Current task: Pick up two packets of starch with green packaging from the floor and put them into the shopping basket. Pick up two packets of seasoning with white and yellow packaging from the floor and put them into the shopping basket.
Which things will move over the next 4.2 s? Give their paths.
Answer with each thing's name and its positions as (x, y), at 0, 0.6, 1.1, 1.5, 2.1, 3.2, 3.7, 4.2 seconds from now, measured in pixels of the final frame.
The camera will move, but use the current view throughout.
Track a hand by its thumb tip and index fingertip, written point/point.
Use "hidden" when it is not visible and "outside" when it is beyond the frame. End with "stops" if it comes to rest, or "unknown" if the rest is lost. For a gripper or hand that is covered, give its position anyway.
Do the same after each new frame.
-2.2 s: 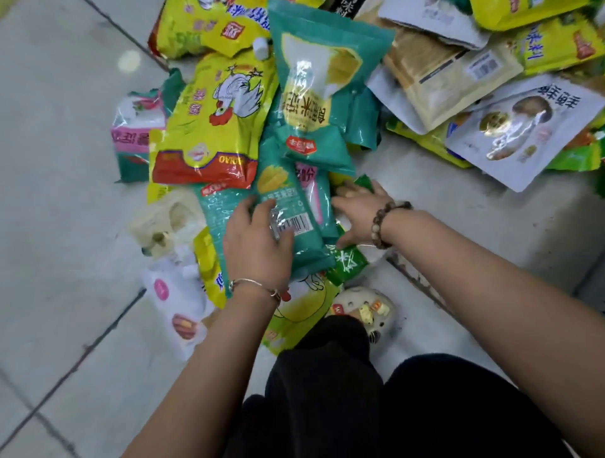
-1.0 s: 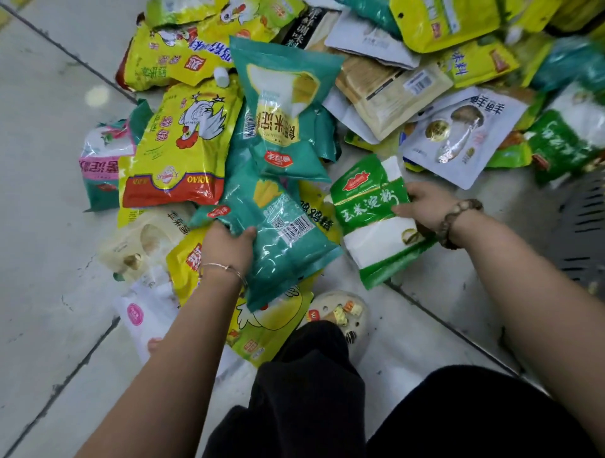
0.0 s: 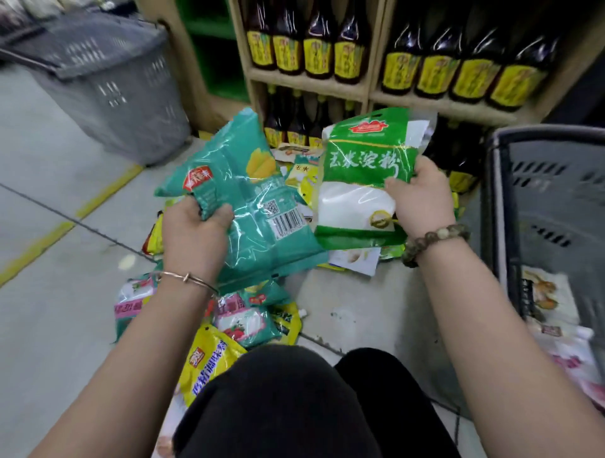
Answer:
teal corn starch packet with barcode: (248, 208) (453, 130) outside (561, 246) (489, 276) (473, 279) (480, 276) (534, 278)
green and white corn starch packet: (367, 179) outside outside outside (544, 287) (533, 292) (545, 287) (598, 290)
left hand: (235, 201)/(230, 211) (428, 118)/(423, 126) outside (560, 211)/(544, 207) (490, 254)/(477, 250) (500, 281)/(491, 257) (501, 273)/(489, 251) (587, 190)/(573, 167)
right hand: (386, 179)/(385, 165) outside outside outside (575, 275)/(567, 266) (518, 285)/(534, 267) (551, 286)/(563, 259) outside

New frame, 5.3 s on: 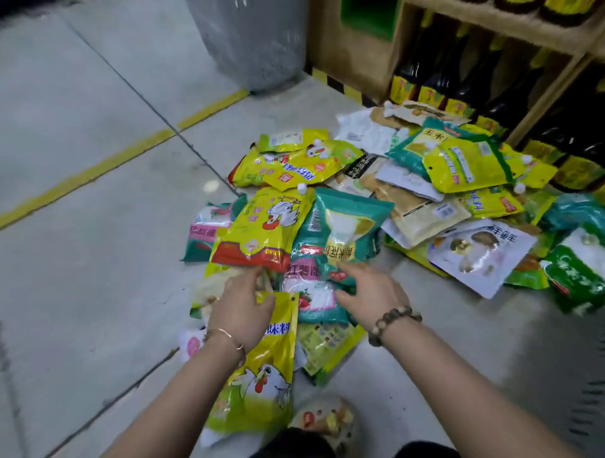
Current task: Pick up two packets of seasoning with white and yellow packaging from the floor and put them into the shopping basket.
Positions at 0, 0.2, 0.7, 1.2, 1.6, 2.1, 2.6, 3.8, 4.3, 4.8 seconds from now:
yellow chicken essence spout pouch: (260, 368) (260, 368) (255, 359) (284, 325) (300, 324) (313, 326) (353, 327) outside hidden hidden
white and beige mushroom seasoning pouch: (222, 288) (222, 288) (222, 288) (222, 288) (234, 321) (247, 320) (252, 324) (380, 243) hidden hidden
left hand: (272, 290)/(263, 262) (255, 322)/(241, 297) (240, 338)/(224, 347) (254, 311)/(245, 312) (237, 320)/(198, 315) (261, 321)/(216, 321) (258, 327)/(235, 331) (367, 239)/(347, 196) unknown
right hand: (335, 283)/(333, 254) (311, 305)/(310, 279) (279, 344)/(291, 329) (288, 333)/(298, 324) (307, 334)/(313, 323) (318, 334)/(322, 322) (354, 333)/(357, 324) (580, 229)/(590, 213) unknown

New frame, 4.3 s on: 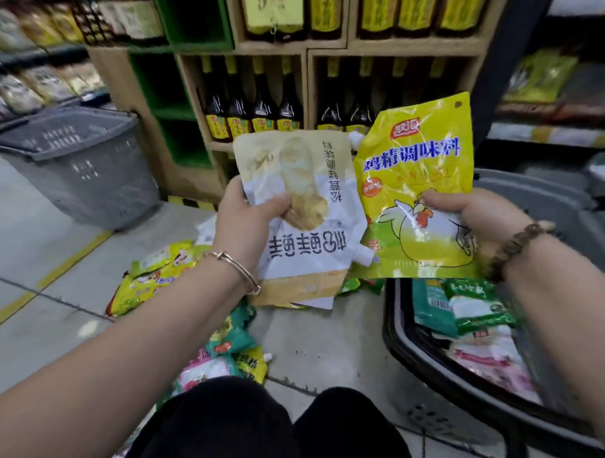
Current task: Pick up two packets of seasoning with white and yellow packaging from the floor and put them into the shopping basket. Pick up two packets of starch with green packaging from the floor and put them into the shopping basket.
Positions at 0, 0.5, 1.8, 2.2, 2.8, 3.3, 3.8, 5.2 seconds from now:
yellow chicken essence spout pouch: (416, 189) (596, 253) (521, 369) (514, 378) (507, 381) (510, 365) stops
white and beige mushroom seasoning pouch: (302, 217) (452, 240) (442, 349) (424, 347) (423, 352) (437, 344) stops
left hand: (285, 197)/(274, 176) (436, 220)/(426, 200) (431, 328)/(426, 298) (435, 370)/(455, 333) (435, 368)/(445, 325) (481, 294)/(470, 263) (402, 255)/(397, 212) (188, 364)/(184, 348)
right hand: (415, 194)/(411, 197) (586, 258)/(576, 252) (535, 360)/(547, 370) (505, 392)/(487, 326) (502, 379)/(488, 330) (511, 310)/(520, 282) (410, 262)/(410, 219) (206, 334)/(244, 300)

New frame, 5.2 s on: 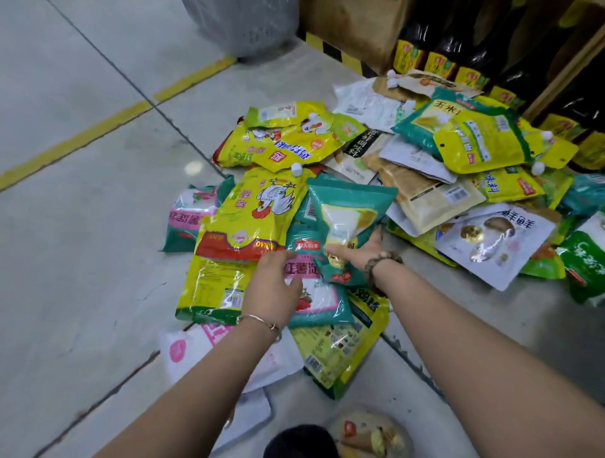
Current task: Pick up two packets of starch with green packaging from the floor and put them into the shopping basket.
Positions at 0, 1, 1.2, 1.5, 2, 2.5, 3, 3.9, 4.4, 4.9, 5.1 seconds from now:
teal and pink sweet potato starch packet: (312, 283) (309, 278) (318, 284) (342, 275) (570, 48) hidden hidden outside outside outside outside
teal corn starch packet with yellow label: (346, 227) (360, 276) (372, 283) (417, 281) outside hidden hidden outside outside outside outside
left hand: (296, 277)/(295, 252) (317, 282)/(308, 280) (319, 285)/(313, 278) (331, 272)/(333, 267) (527, 70)/(552, 33) unknown
right hand: (325, 245)/(379, 221) (366, 262)/(377, 281) (378, 280)/(378, 287) (427, 287)/(425, 286) unknown

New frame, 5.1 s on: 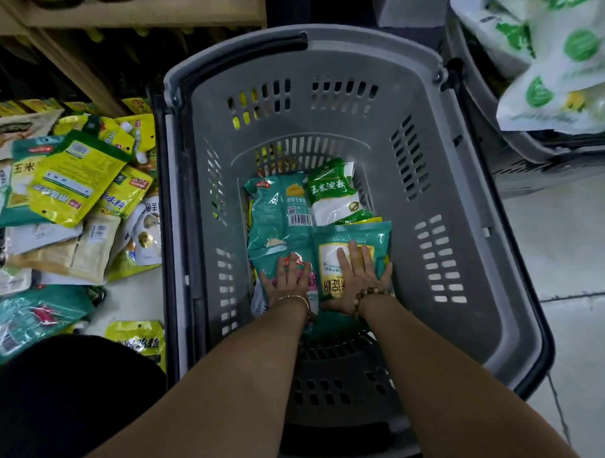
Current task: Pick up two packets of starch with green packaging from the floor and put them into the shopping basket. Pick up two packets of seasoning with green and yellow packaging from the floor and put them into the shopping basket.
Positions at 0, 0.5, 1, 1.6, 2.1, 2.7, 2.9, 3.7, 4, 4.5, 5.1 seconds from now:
teal corn starch packet with clear window: (26, 179) (26, 179) (26, 179) (26, 179) (26, 179) (26, 179) (26, 179) (40, 178) (36, 178) outside outside
yellow seasoning pouch with green edge: (78, 178) (78, 178) (78, 178) (78, 178) (78, 178) (78, 178) (78, 178) (96, 188) (101, 182) (30, 157) (57, 130)
left hand: (315, 319)/(304, 258) (299, 314)/(299, 257) (333, 272)/(322, 236) (64, 236)/(47, 189) outside (50, 272)/(42, 259) (31, 255)/(22, 243) (44, 182)/(28, 194) (30, 190)/(26, 190) outside outside
right hand: (320, 305)/(340, 246) (316, 304)/(339, 246) (327, 276)/(340, 242) (103, 253)/(122, 184) (46, 247)/(57, 209) (70, 244)/(79, 232) (86, 213)/(84, 218) (96, 192)/(133, 193) (103, 188)/(133, 183) (36, 159)/(59, 136) (88, 147)/(59, 120)

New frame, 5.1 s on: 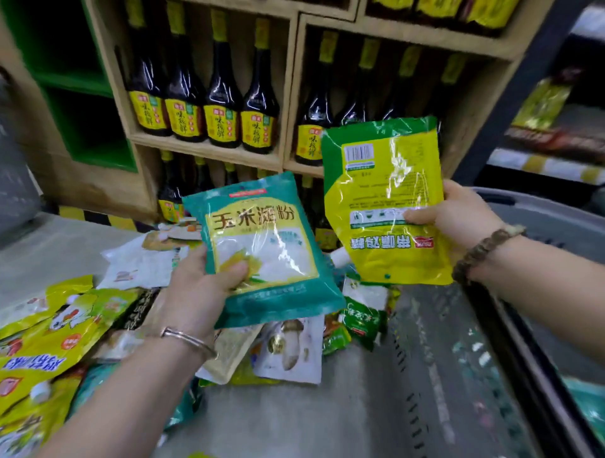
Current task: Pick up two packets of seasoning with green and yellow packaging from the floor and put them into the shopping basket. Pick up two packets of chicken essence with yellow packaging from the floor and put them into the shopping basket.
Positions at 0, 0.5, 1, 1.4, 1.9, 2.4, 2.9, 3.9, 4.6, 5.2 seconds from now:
teal corn starch packet with clear window: (263, 250) (414, 210) (591, 225) (537, 251) (463, 305) (445, 327) (436, 332) (430, 324) (544, 346) hidden
yellow seasoning pouch with green edge: (388, 200) (572, 178) outside outside (524, 308) (503, 330) (513, 347) (501, 347) outside hidden
left hand: (248, 263)/(247, 242) (375, 228)/(383, 199) (533, 224)/(581, 200) (518, 234)/(509, 225) (447, 303)/(439, 286) (433, 322)/(411, 285) (466, 335)/(451, 305) (477, 330)/(453, 305) (526, 206)/(516, 178) (162, 382)/(153, 342)
right hand: (398, 217)/(404, 192) (585, 196)/(572, 159) outside outside (556, 307)/(542, 291) (537, 329)/(543, 315) (490, 343)/(493, 319) (482, 341)/(487, 325) (513, 221)/(516, 183) (216, 312)/(232, 276)

